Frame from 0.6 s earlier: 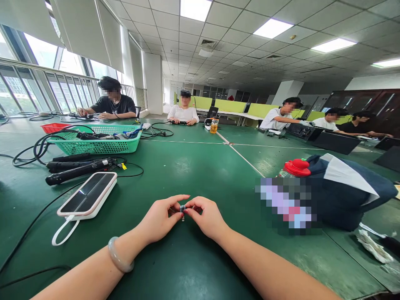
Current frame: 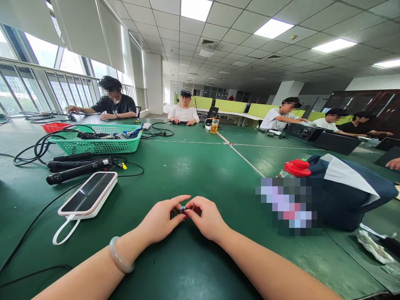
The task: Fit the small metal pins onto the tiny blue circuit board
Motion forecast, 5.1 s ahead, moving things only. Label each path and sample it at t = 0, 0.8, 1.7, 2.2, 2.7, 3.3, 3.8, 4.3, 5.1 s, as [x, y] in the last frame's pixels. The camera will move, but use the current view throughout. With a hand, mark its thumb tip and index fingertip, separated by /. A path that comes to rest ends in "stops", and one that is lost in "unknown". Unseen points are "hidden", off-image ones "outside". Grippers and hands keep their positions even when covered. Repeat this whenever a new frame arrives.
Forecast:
tiny blue circuit board: [183, 209] [180, 214] [177, 208] [174, 200] [175, 202] stops
left hand: [184, 215]/[190, 198] [183, 219]/[194, 201] [182, 210]/[189, 205] [174, 200]/[180, 198] [175, 203]/[181, 201] [176, 204]/[182, 204] stops
right hand: [187, 210]/[186, 212] [186, 212]/[181, 216] [187, 210]/[181, 211] [185, 221]/[178, 212] [184, 219]/[184, 220] [184, 218]/[185, 220] [185, 216]/[186, 219] [186, 216]/[186, 220] [183, 219]/[185, 220]

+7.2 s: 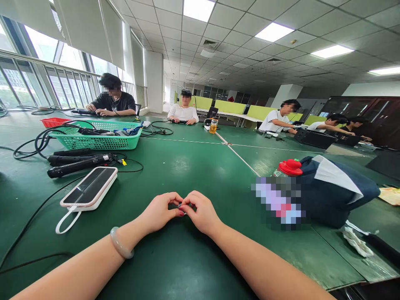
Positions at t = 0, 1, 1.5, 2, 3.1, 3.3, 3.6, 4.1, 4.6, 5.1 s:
left hand: [184, 212]/[184, 208] [184, 212]/[185, 208] [183, 213]/[184, 207] [179, 207]/[180, 201] stops

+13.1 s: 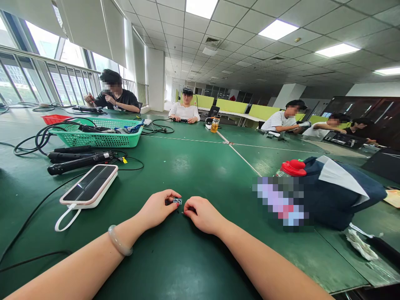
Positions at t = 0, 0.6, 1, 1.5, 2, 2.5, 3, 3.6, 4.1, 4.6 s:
small metal pin: [182, 212] [182, 212] [182, 211] [182, 212] [182, 212] [182, 212] [184, 202] [186, 195] hidden hidden
right hand: [187, 212]/[187, 216] [187, 212]/[187, 216] [188, 212]/[187, 216] [187, 212]/[186, 216] [188, 212]/[187, 216] [188, 212]/[187, 216] [186, 203]/[187, 206] [188, 196]/[188, 198] [187, 199]/[183, 202] [185, 201]/[183, 203]

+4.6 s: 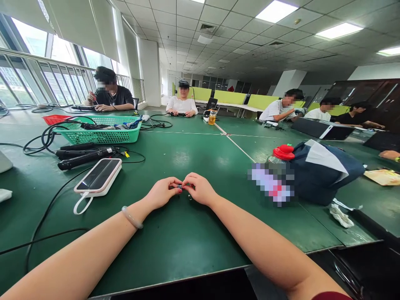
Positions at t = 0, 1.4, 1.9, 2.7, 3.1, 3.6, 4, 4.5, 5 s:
small metal pin: [189, 197] [189, 197] [189, 197] [189, 198] [186, 197] [188, 196] [189, 192] [185, 187] hidden
right hand: [184, 187]/[182, 189] [184, 186]/[182, 187] [184, 185]/[182, 186] [188, 199]/[194, 198] [188, 198]/[191, 197] [191, 195]/[190, 197] [192, 190]/[192, 194] [188, 183]/[186, 186] [185, 185]/[183, 187]

